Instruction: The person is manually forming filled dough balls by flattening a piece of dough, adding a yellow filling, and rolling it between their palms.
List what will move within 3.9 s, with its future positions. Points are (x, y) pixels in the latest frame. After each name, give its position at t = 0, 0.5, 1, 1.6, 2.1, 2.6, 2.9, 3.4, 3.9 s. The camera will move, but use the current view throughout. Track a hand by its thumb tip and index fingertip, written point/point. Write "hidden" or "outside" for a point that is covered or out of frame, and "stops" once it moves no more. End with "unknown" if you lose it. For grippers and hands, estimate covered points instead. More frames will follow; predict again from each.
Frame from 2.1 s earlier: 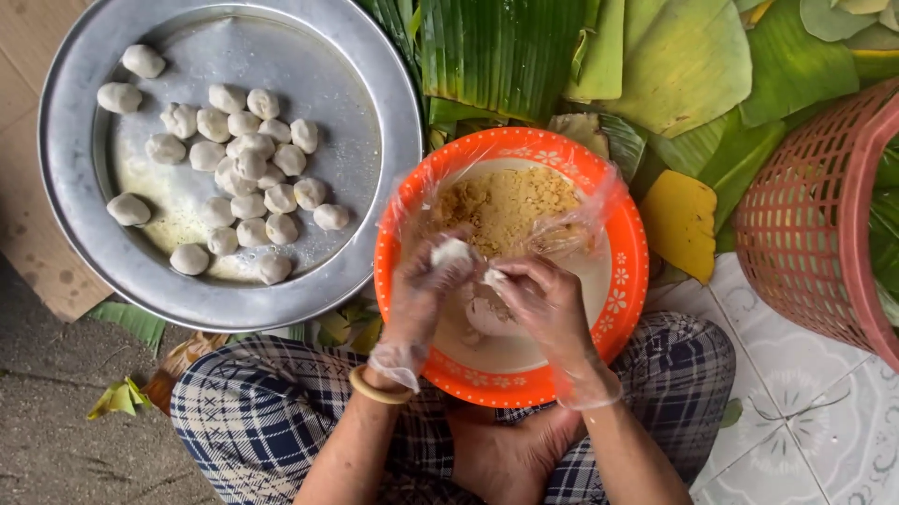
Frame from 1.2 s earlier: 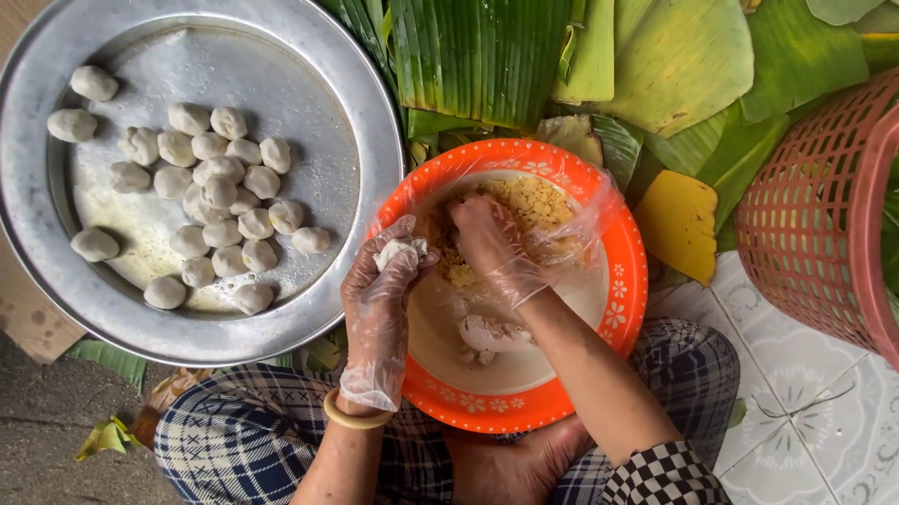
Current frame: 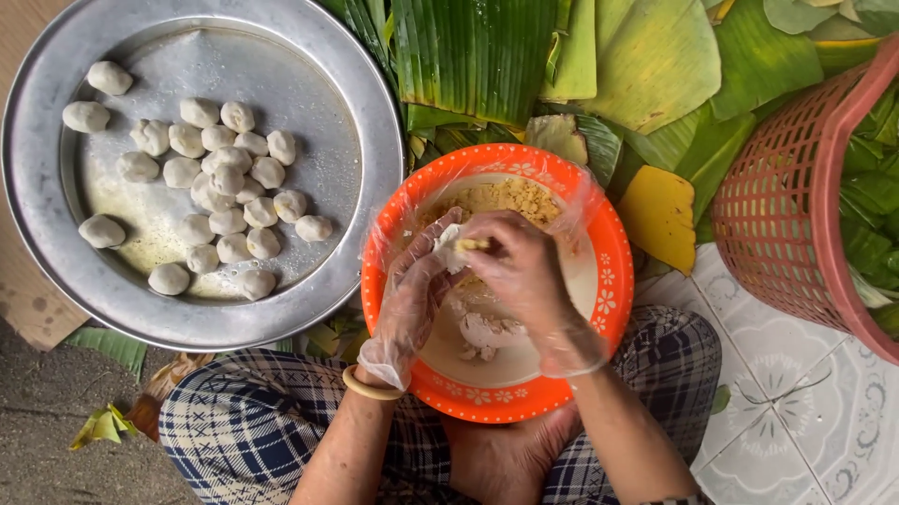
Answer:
white filled dough ball: (451, 247) (437, 235) (429, 235) (454, 244) (454, 249) (417, 236) (416, 234) (443, 245) (457, 239)
left hand: (449, 248)/(447, 212) (455, 239)/(450, 216) (444, 235)/(430, 201) (464, 258)/(453, 214) (474, 256)/(456, 221) (426, 235)/(412, 205) (433, 241)/(409, 198) (432, 233)/(441, 206) (447, 244)/(446, 212)
right hand: (469, 254)/(468, 236) (517, 247)/(518, 222) (485, 268)/(474, 249) (492, 297)/(480, 280) (478, 270)/(476, 249) (487, 341)/(482, 334) (454, 227)/(446, 199) (447, 251)/(445, 238) (452, 257)/(459, 219)

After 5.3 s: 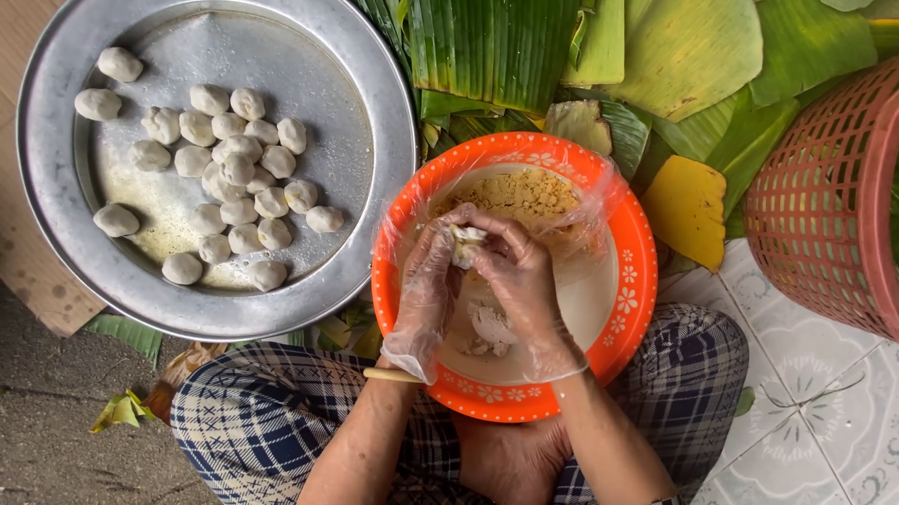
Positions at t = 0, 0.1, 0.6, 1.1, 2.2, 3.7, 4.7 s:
white filled dough ball: (465, 243) (459, 243) (472, 244) (453, 247) hidden (511, 287) (471, 297)
left hand: (450, 233)/(462, 214) (447, 231)/(458, 213) (464, 237)/(466, 214) (436, 232)/(448, 213) (418, 235)/(464, 217) (404, 222)/(425, 184) (492, 320)/(480, 274)
right hand: (467, 253)/(473, 221) (466, 254)/(467, 241) (472, 253)/(478, 240) (461, 260)/(465, 229) (474, 270)/(463, 238) (531, 244)/(500, 259) (486, 305)/(485, 297)

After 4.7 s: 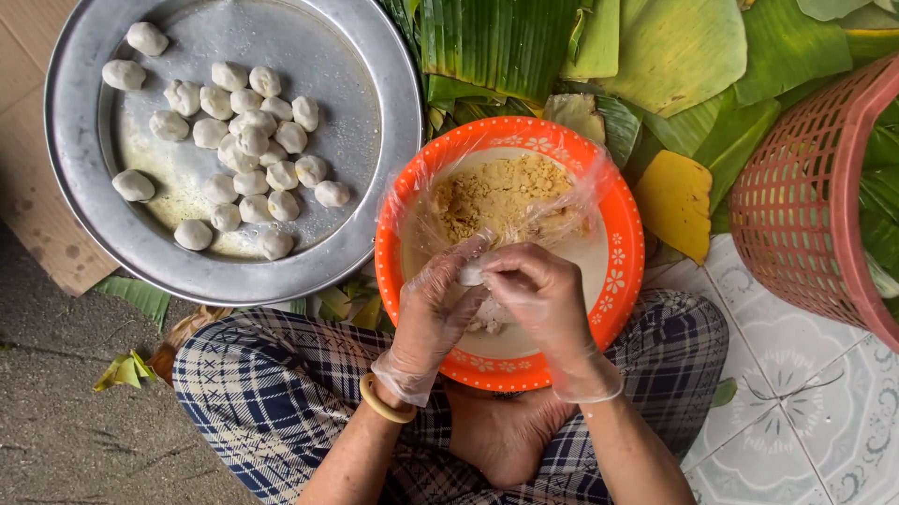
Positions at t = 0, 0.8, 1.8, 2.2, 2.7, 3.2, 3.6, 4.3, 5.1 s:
white filled dough ball: (473, 272) (464, 261) (507, 247) (414, 225) (309, 201) stops
white filled dough ball: hidden hidden hidden hidden hidden (529, 318) (512, 314) (552, 275) (501, 284)
left hand: (492, 291)/(483, 246) (448, 250)/(457, 251) (414, 239)/(442, 231) (253, 160)/(231, 137) (339, 201)/(326, 168) (549, 357)/(538, 287) (513, 321)/(517, 289) (234, 210)/(240, 162) (160, 175)/(140, 142)
right hand: (487, 277)/(487, 269) (476, 279)/(484, 268) (508, 222)/(483, 240) (474, 248)/(462, 247) (466, 321)/(457, 297) (530, 312)/(529, 297) (516, 334)/(515, 284) (559, 279)/(549, 263) (509, 285)/(498, 266)

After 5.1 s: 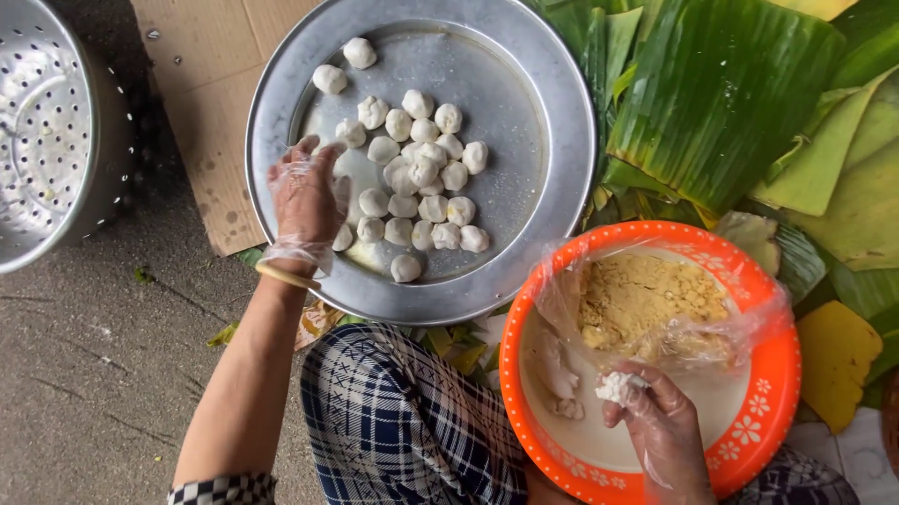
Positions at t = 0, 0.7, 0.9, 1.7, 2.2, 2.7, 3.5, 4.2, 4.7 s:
white filled dough ball: (620, 389) (660, 335) (649, 338) (631, 323) (641, 330) (646, 323) (634, 320) (635, 330) (624, 325)
left hand: (353, 182)/(351, 151) (658, 360)/(657, 333) (658, 347)/(661, 325) (646, 323)/(646, 300) (650, 334)/(651, 304) (661, 320)/(663, 292) (626, 310)/(644, 294) (644, 321)/(647, 298) (618, 313)/(633, 298)
right hand: (630, 394)/(621, 368) (673, 339)/(680, 322) (652, 347)/(660, 328) (635, 341)/(639, 325) (689, 346)/(698, 325) (647, 344)/(666, 309) (631, 333)/(638, 318) (637, 347)/(647, 321) (623, 341)/(629, 317)

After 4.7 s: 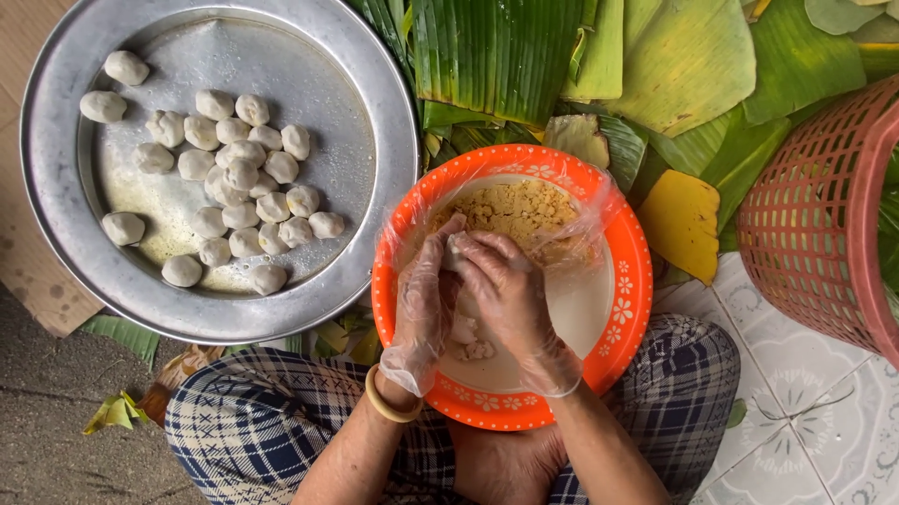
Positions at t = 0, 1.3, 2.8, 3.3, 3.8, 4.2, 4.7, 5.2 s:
white filled dough ball: (454, 251) (485, 288) (445, 294) (455, 310) (467, 306) (452, 254) (434, 191) (343, 182)
left hand: (437, 242)/(456, 222) (354, 301)/(363, 242) (448, 334)/(432, 271) (456, 343)/(444, 283) (406, 313)/(387, 240) (420, 252)/(374, 187) (203, 166)/(193, 150) (227, 154)/(171, 103)
right hand: (462, 266)/(455, 242) (472, 263)/(455, 293) (487, 316)/(485, 301) (458, 312)/(470, 297) (451, 289)/(428, 301) (414, 265)/(395, 295) (412, 154)/(377, 174) (317, 204)/(330, 134)

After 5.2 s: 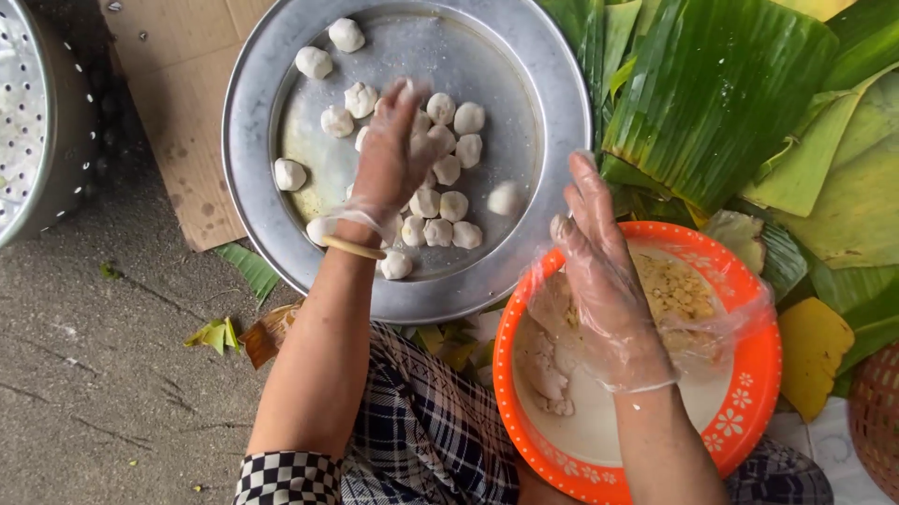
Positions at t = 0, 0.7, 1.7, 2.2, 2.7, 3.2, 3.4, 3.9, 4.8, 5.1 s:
white filled dough ball: (506, 199) (479, 181) stops
white filled dough ball: hidden hidden (573, 159) (552, 225) (549, 303) (540, 319) (487, 284) (512, 295) (563, 341) hidden
left hand: (443, 143)/(427, 87) (418, 154)/(423, 133) (446, 165)/(453, 158) (466, 181)/(463, 137) (576, 350)/(555, 266) (569, 318)/(579, 299) (522, 280)/(527, 268) (537, 298)/(546, 277) (595, 338)/(609, 324) (550, 392)/(552, 323)
right hand: (562, 228)/(569, 165) (597, 354)/(578, 330) (565, 169)/(581, 133) (559, 213)/(557, 184) (576, 329)/(576, 287) (626, 364)/(637, 319) (633, 373)/(633, 366) (552, 368)/(556, 368) (587, 367)/(610, 339) (575, 330)/(558, 316)

